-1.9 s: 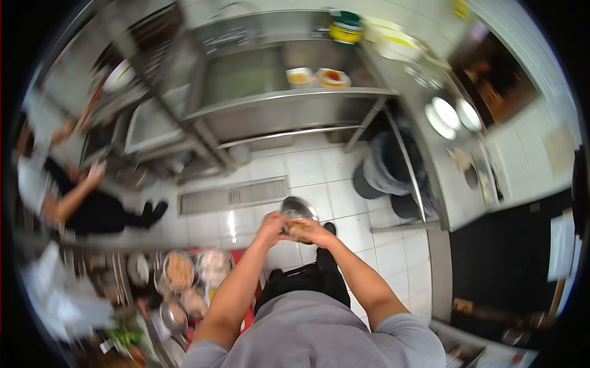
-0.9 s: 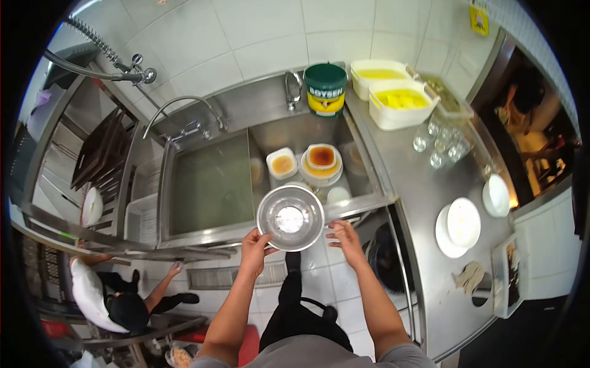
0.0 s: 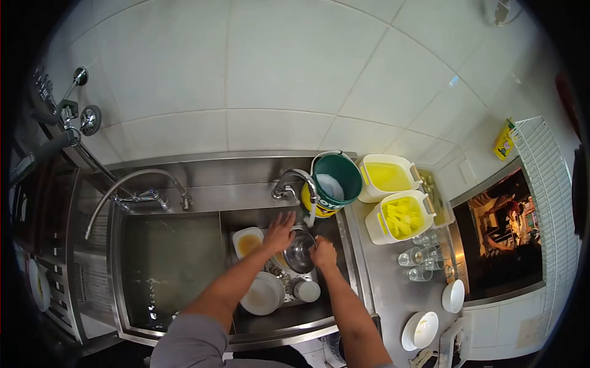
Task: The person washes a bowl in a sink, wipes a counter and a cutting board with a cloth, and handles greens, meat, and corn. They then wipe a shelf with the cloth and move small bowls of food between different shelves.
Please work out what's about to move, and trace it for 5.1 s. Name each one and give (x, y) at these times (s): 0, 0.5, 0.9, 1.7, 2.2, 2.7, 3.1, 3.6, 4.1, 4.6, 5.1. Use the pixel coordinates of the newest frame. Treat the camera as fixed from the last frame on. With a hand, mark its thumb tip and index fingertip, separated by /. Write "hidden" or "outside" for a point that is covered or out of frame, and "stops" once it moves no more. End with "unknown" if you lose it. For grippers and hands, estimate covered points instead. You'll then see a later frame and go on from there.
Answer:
steel mixing bowl: (301, 251) (279, 236) (278, 247) (274, 235) (283, 237) (284, 237) (277, 233) (279, 238) (290, 229) (283, 245) (288, 254)
blue sponge: hidden hidden hidden hidden hidden hidden hidden (324, 180) (306, 207) (277, 238) (276, 236)
left hand: (293, 229)/(292, 212) (314, 207)/(311, 197) (260, 254)/(254, 253) (272, 238)/(269, 237) (272, 241)/(271, 241) (283, 234)/(275, 233) (280, 232)/(279, 233) (269, 244)/(267, 238) (279, 241)/(272, 223) (269, 257)/(261, 234) (268, 250)/(274, 228)
right hand: (313, 248)/(317, 241) (290, 231)/(290, 221) (296, 238)/(298, 237) (278, 224)/(282, 232) (278, 226)/(276, 222) (276, 223)/(277, 228) (278, 225)/(284, 232) (321, 193)/(321, 185) (308, 218)/(315, 201) (281, 248)/(271, 240) (286, 242)/(276, 239)

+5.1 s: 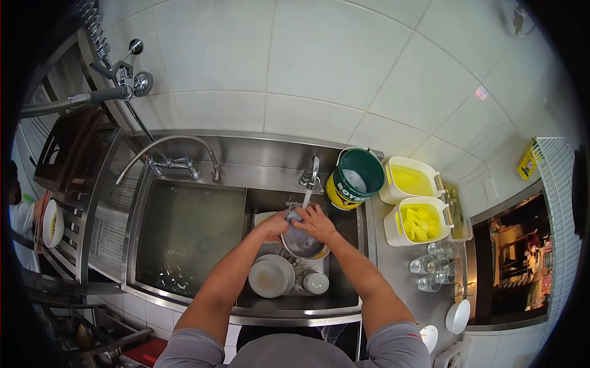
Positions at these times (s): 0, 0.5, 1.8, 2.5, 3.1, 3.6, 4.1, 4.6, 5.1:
steel mixing bowl: (303, 236) (295, 217) (295, 231) (311, 219) (307, 227) (304, 219) (300, 222) (312, 219) (296, 217)
blue sponge: (295, 216) (316, 232) hidden hidden (295, 234) (292, 234) (290, 233) (330, 230) (324, 215)
left hand: (286, 227)/(295, 209) (284, 236)/(280, 217) (281, 211)/(289, 219) (296, 218)/(288, 207) (290, 236)/(292, 221) (285, 235)/(291, 222) (286, 222)/(292, 205) (291, 218)/(291, 208) (301, 238)/(298, 232)
right hand: (304, 223)/(295, 219) (307, 230)/(314, 229) (309, 213)/(304, 210) (323, 230)/(330, 228) (297, 237)/(298, 226) (290, 219)/(296, 208) (305, 238)/(302, 227) (323, 226)/(332, 218) (314, 216)/(322, 209)

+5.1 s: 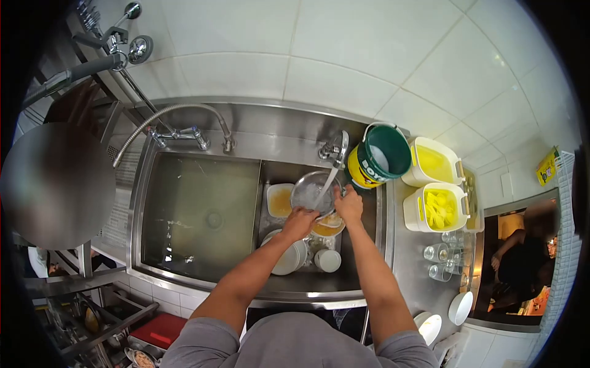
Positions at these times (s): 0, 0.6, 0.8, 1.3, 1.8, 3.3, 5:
steel mixing bowl: (316, 194) (325, 193) (320, 195) (306, 199) (321, 188) outside outside
blue sponge: (342, 191) (366, 177) (383, 149) (378, 158) (378, 158) hidden hidden
left hand: (320, 217)/(316, 211) (328, 187)/(324, 186) (336, 203)/(331, 194) (317, 213)/(314, 205) (326, 199)/(320, 200) outside outside
right hand: (335, 195)/(343, 187) (369, 174)/(372, 166) (397, 148)/(401, 140) (325, 161)/(314, 171) (332, 188)/(327, 188) (248, 346)/(243, 339) outside

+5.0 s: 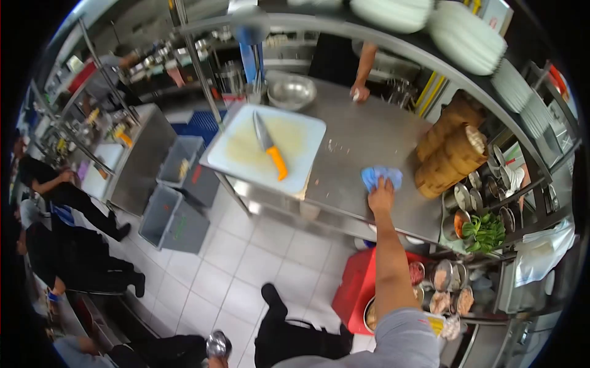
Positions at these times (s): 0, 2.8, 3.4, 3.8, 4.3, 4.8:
steel mixing bowl: (218, 346) (454, 223) hidden hidden hidden hidden
blue cloth: (382, 178) hidden hidden (405, 175) (360, 199) (385, 117)
left hand: (219, 350)/(215, 352) (415, 247)/(427, 245) unknown
right hand: (366, 188)/(373, 175) (388, 302)/(391, 297) unknown

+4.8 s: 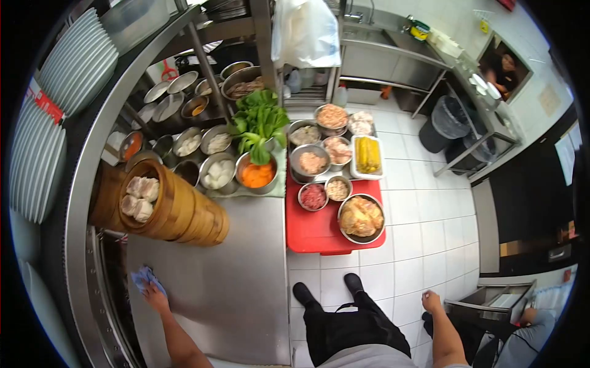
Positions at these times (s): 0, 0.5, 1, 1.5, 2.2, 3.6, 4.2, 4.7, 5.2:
steel mixing bowl: (310, 162) (310, 162) (310, 162) (310, 160) (399, 130) (436, 86) (435, 102) (447, 104) (440, 102)
blue cloth: (147, 281) (288, 324) (225, 328) stops
lump of raw minced meat: (312, 163) (312, 163) (312, 163) (312, 162) (393, 130) (430, 94) hidden hidden hidden
left hand: (154, 284)/(146, 280) (277, 321)/(270, 316) (328, 280)/(319, 277) (305, 171)/(308, 177) (393, 151)/(392, 149) (436, 96)/(435, 99) (431, 109)/(430, 110) (442, 111)/(443, 111) (435, 105)/(434, 106)
right hand: (421, 297)/(422, 297) (393, 282)/(392, 279) (437, 290)/(437, 291) (457, 301)/(456, 303) (411, 138)/(407, 122) (430, 93)/(430, 86) (429, 107)/(427, 103) (437, 114)/(435, 111) (440, 109)/(437, 113)

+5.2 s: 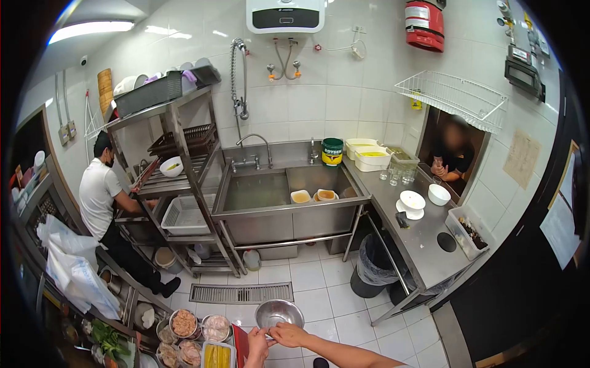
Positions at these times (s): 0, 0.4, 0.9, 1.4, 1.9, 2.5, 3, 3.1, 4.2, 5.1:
steel mixing bowl: (279, 319) (268, 332) (263, 348) (234, 334) (315, 242) (363, 196) (330, 183) (328, 182) (319, 174) (317, 169)
blue sponge: hidden hidden hidden hidden hidden hidden (331, 149) (331, 149) (331, 149) (328, 163)
lump of raw minced meat: hidden (274, 325) (168, 316) hidden hidden hidden hidden hidden hidden hidden
left hand: (266, 328)/(266, 329) (260, 339)/(264, 339) (250, 365)/(252, 365) (224, 338)/(225, 340) (302, 249)/(302, 251) (315, 158)/(313, 156) (319, 166)/(320, 161) (317, 173)/(317, 171) (312, 171)/(314, 172) (313, 168)/(310, 170)
right hand: (272, 335)/(275, 334) (268, 312)/(265, 319) (167, 313)/(166, 305) (206, 304)/(206, 298) (326, 244)/(325, 249) (368, 198)/(368, 202) (335, 182)/(337, 186) (332, 182)/(333, 186) (315, 161)/(315, 160) (326, 164)/(325, 163)

